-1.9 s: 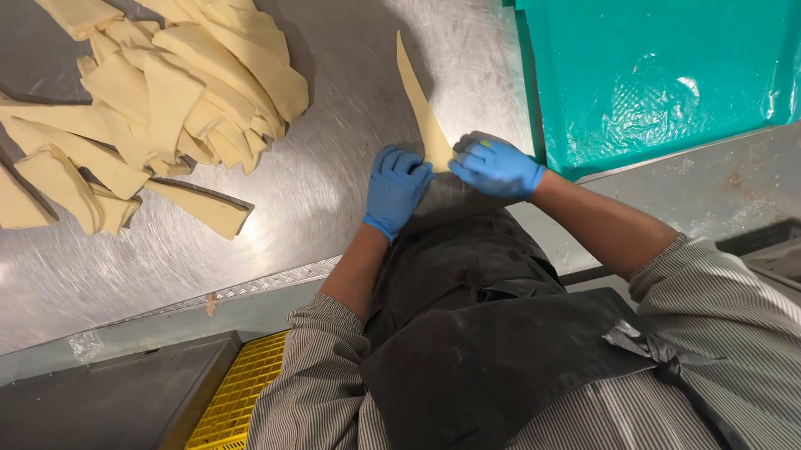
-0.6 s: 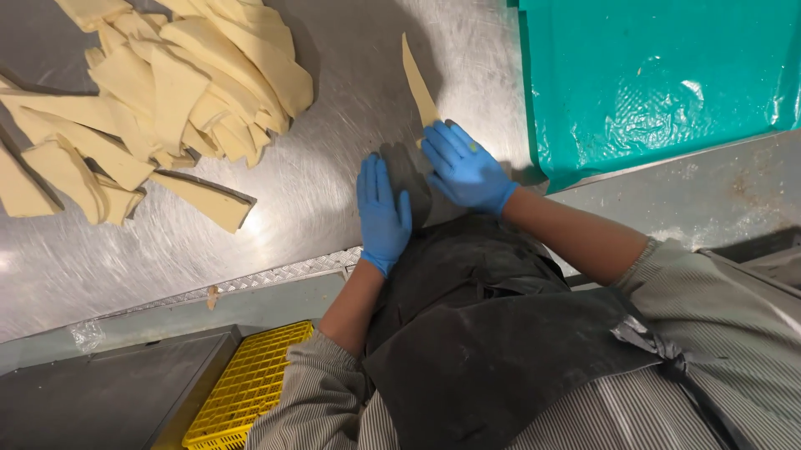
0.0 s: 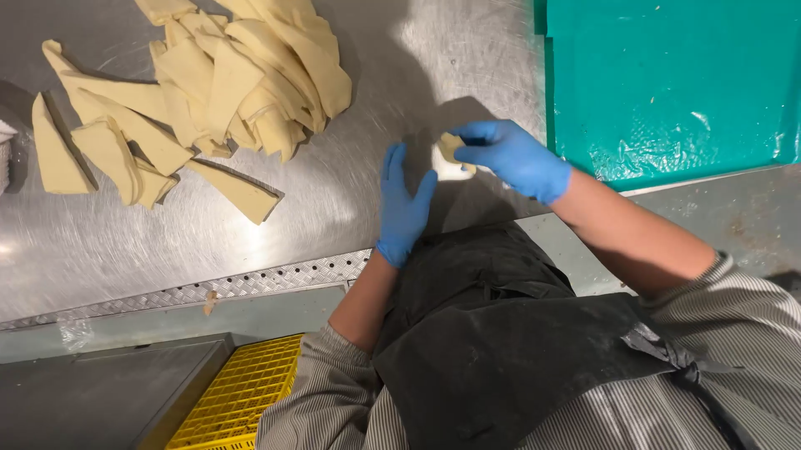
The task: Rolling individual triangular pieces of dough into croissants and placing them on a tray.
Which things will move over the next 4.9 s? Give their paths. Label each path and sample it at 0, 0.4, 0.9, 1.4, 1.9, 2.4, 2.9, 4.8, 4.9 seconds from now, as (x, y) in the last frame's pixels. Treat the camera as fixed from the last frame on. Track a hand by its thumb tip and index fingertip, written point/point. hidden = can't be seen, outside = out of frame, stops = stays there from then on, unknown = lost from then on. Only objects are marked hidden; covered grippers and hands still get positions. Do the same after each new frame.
dough triangle rolled into a croissant: (453, 150) (498, 197) (527, 242) (547, 259) (561, 269) (614, 271) (626, 265) hidden hidden
left hand: (430, 177)/(405, 147) (445, 224)/(452, 204) (469, 260)/(478, 238) (464, 264)/(469, 241) (491, 270)/(496, 253) (534, 268)/(536, 252) (566, 274)/(569, 260) (487, 181)/(472, 159) (468, 176)/(450, 156)
right hand: (459, 153)/(450, 137) (521, 187)/(505, 167) (534, 239)/(510, 211) (549, 256)/(522, 221) (563, 272)/(536, 235) (613, 271)/(574, 234) (637, 265)/(592, 225) unknown

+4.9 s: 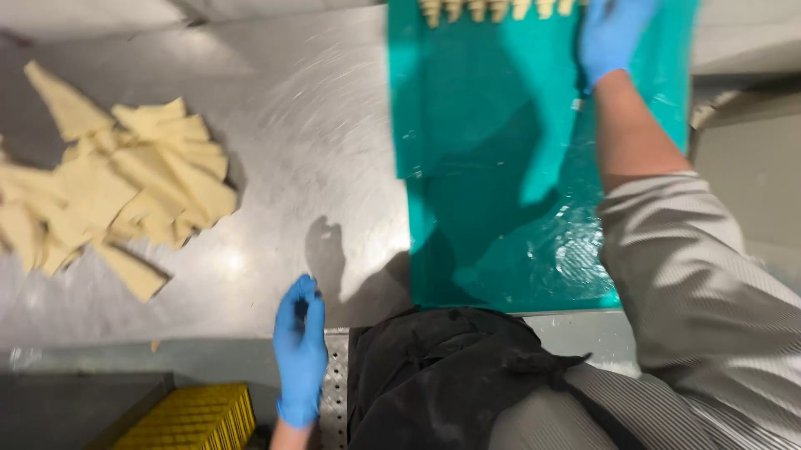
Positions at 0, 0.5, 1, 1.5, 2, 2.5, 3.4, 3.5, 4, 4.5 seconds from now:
dough triangle rolled into a croissant: hidden hidden (141, 257) (266, 329) (299, 272) (258, 289) (333, 215) (330, 213) (341, 213) (339, 238)
dough triangle rolled into a croissant: hidden hidden hidden hidden (291, 287) (271, 148) stops
left hand: (311, 300)/(302, 279) (109, 208)/(62, 193) (154, 264)/(143, 249) (274, 363)/(263, 338) (211, 351)/(219, 351) (266, 338)/(263, 329) (373, 316)/(363, 263) (375, 315)/(364, 262) (367, 316)/(361, 268) (328, 289)/(334, 280)
right hand: outside (498, 179)/(503, 179) (419, 279)/(424, 273) (281, 374)/(273, 326) (312, 271)/(309, 263) (282, 262)/(284, 279) (319, 186)/(320, 182) (313, 175)/(315, 172) (342, 130)/(353, 141) (352, 294)/(344, 286)

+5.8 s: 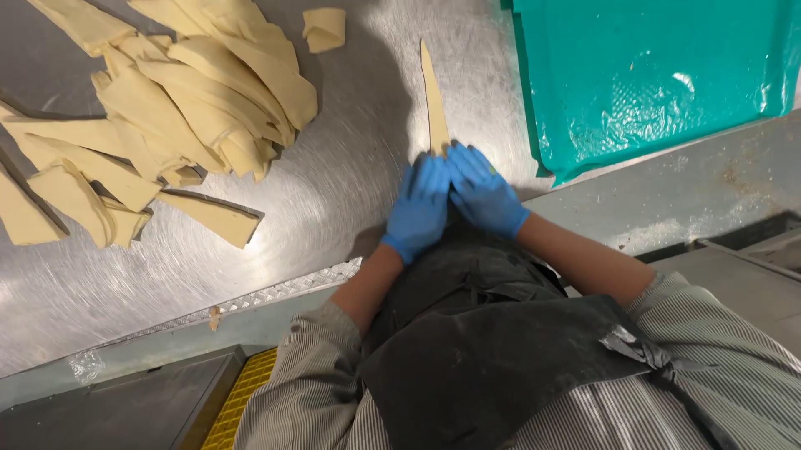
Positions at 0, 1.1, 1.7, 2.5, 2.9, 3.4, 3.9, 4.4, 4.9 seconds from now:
dough triangle rolled into a croissant: (436, 115) (431, 190) (501, 260) (527, 284) (575, 274) (620, 253) (607, 243) (608, 231) (589, 203)
left hand: (441, 197)/(441, 163) (407, 203)/(403, 180) (444, 295)/(447, 270) (479, 312)/(481, 286) (512, 296)/(515, 269) (551, 274)/(550, 252) (565, 257)/(561, 237) (560, 253)/(563, 233) (535, 210)/(514, 174)
right hand: (450, 194)/(445, 159) (447, 185)/(429, 169) (522, 259)/(494, 226) (549, 294)/(512, 262) (592, 286)/(551, 249) (645, 268)/(592, 225) (642, 266)/(589, 226) (639, 236)/(591, 202) (618, 200)/(577, 177)

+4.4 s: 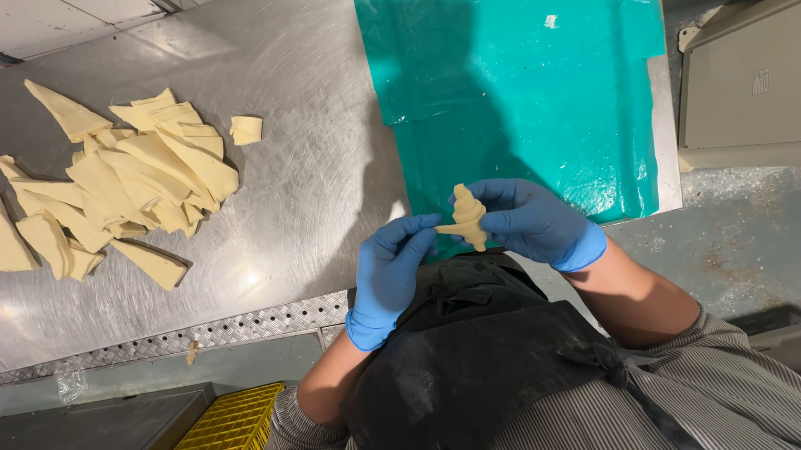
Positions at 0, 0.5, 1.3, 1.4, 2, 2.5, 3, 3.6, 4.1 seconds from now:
dough triangle rolled into a croissant: (245, 130) (245, 130) (245, 130) (245, 130) (245, 130) (288, 145) (352, 228) (351, 211) (353, 176)
left hand: (431, 236)/(436, 222) (431, 213)/(417, 186) (389, 172)/(357, 148) (390, 171)/(357, 148) (362, 159)/(336, 135) (275, 166)/(280, 154) (337, 247)/(332, 228) (382, 269)/(369, 227) (388, 268)/(373, 221)
right hand: (487, 220)/(459, 199) (482, 198)/(458, 185) unknown

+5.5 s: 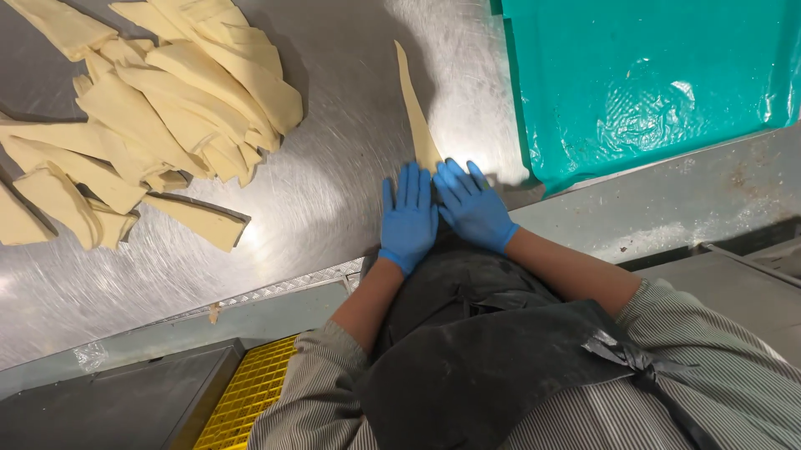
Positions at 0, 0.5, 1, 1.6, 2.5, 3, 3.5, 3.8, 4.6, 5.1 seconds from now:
dough triangle rolled into a croissant: (419, 127) (412, 124) (399, 113) (488, 206) (618, 231) (685, 220) (680, 227) (683, 223) (671, 223) (627, 222)
left hand: (434, 205)/(424, 171) (423, 187)/(413, 154) (390, 215)/(360, 185) (451, 216)/(455, 207) (565, 229)/(571, 212) (609, 230)/(612, 214) (616, 228)/(618, 211) (617, 228)/(621, 211) (632, 232)/(634, 218) (596, 220)/(590, 183)
right hand: (441, 207)/(435, 175) (434, 190)/(427, 159) (417, 159)/(403, 135) (507, 204)/(492, 178) (617, 242)/(600, 205) (689, 229)/(653, 187) (692, 233)/(655, 195) (699, 232)/(661, 196) (679, 222)/(642, 190) (643, 218)/(611, 190)

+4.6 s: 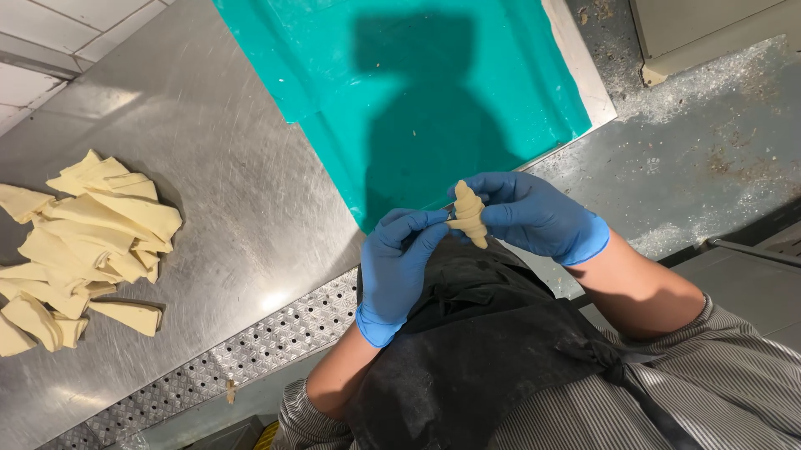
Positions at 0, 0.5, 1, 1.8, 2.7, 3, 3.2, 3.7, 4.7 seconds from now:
dough triangle rolled into a croissant: (468, 214) (449, 222) (391, 3) outside hidden hidden hidden hidden hidden
pale dough triangle: hidden hidden hidden hidden hidden hidden hidden (321, 215) (350, 197)
left hand: (441, 229)/(444, 217) (429, 226)/(418, 197) (330, 142)/(298, 126) (328, 142)/(290, 124) (196, 188)/(130, 184) (207, 166)/(155, 163) (189, 186)/(161, 180) (331, 247)/(323, 206) (291, 253)/(312, 237)
right hand: (484, 212)/(456, 192) (465, 215)/(439, 198) (397, 5)/outside outside (427, 148)/(424, 139) (413, 166)/(411, 158) (399, 174)/(397, 164) (348, 238)/(331, 212) (374, 193)/(367, 189)

